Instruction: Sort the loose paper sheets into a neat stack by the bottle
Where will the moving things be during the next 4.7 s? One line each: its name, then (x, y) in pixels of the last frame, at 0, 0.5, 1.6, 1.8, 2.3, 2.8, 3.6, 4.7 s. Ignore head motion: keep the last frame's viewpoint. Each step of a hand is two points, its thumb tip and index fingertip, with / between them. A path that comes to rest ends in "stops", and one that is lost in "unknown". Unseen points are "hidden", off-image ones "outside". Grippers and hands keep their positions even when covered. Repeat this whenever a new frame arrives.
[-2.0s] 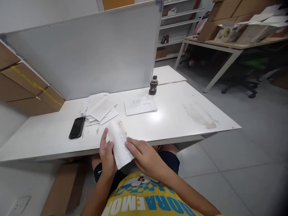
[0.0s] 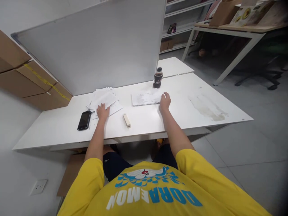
set of white printed forms: (104, 101) (126, 108) (124, 136) (123, 141) (109, 143) (106, 150) (127, 148) (148, 120)
black-edged printed paper: hidden (127, 104) (132, 119) (125, 121) (110, 104) (100, 103) (100, 99) (100, 99)
left hand: (109, 107)/(105, 104) (117, 106)/(121, 109) (123, 137)/(122, 144) (120, 141)/(120, 147) (103, 152)/(105, 150) (99, 162)/(102, 159) (120, 160)/(121, 156) (139, 125)/(137, 123)

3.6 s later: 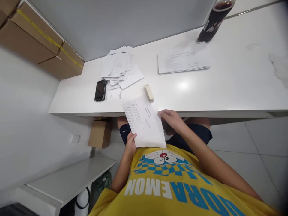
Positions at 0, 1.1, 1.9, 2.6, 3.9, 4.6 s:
set of white printed forms: (145, 122) (212, 81) (222, 76) (171, 112) (180, 100) (179, 47)
left hand: (137, 133)/(137, 129) (167, 98)/(163, 95) (172, 95)/(161, 90) (147, 112)/(147, 113) (148, 106)/(150, 96) (149, 96)/(149, 85)
right hand: (157, 114)/(159, 117) (190, 89)/(177, 89) (209, 88)/(213, 81) (191, 114)/(184, 108) (197, 100)/(191, 96) (198, 58)/(196, 55)

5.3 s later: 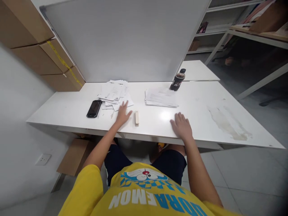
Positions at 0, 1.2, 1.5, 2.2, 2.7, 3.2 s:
black-edged printed paper: (113, 92) (156, 108) (166, 125) (167, 121) (166, 115) (167, 116)
left hand: (130, 109)/(126, 100) (142, 129)/(151, 123) (149, 135)/(158, 131) (151, 119)/(152, 123) (151, 121)/(147, 113) (152, 122)/(150, 117)
right hand: (172, 118)/(175, 113) (173, 139)/(175, 128) (177, 129)/(187, 118) (180, 117)/(187, 108) (181, 118)/(187, 113) (182, 118)/(182, 117)

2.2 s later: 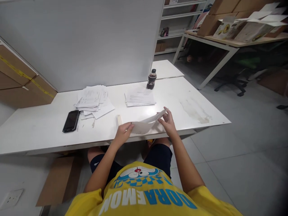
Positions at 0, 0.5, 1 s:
black-edged printed paper: (148, 123) (147, 117) (148, 118)
left hand: (133, 125)/(135, 128) (135, 126)/(130, 119) (136, 127)/(133, 122)
right hand: (159, 117)/(163, 107) (160, 117)/(164, 111) (161, 118)/(161, 116)

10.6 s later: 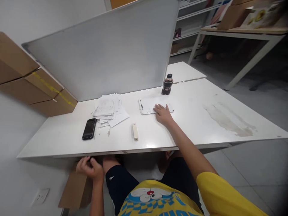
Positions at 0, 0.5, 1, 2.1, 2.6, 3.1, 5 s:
set of blank white sheets: (106, 106) (108, 107) (142, 115) (134, 120) (159, 125) (174, 125) (188, 138)
left hand: (110, 144)/(103, 137) (114, 116)/(114, 112) (133, 128)/(139, 125) (139, 131)/(141, 129) (156, 148)/(156, 140) (164, 136)/(146, 118) (159, 135)/(159, 134)
right hand: (156, 113)/(153, 109) (157, 118)/(158, 110) (151, 123)/(155, 113) (152, 123)/(147, 122) (168, 122)/(171, 106) (194, 125)/(174, 115) unknown

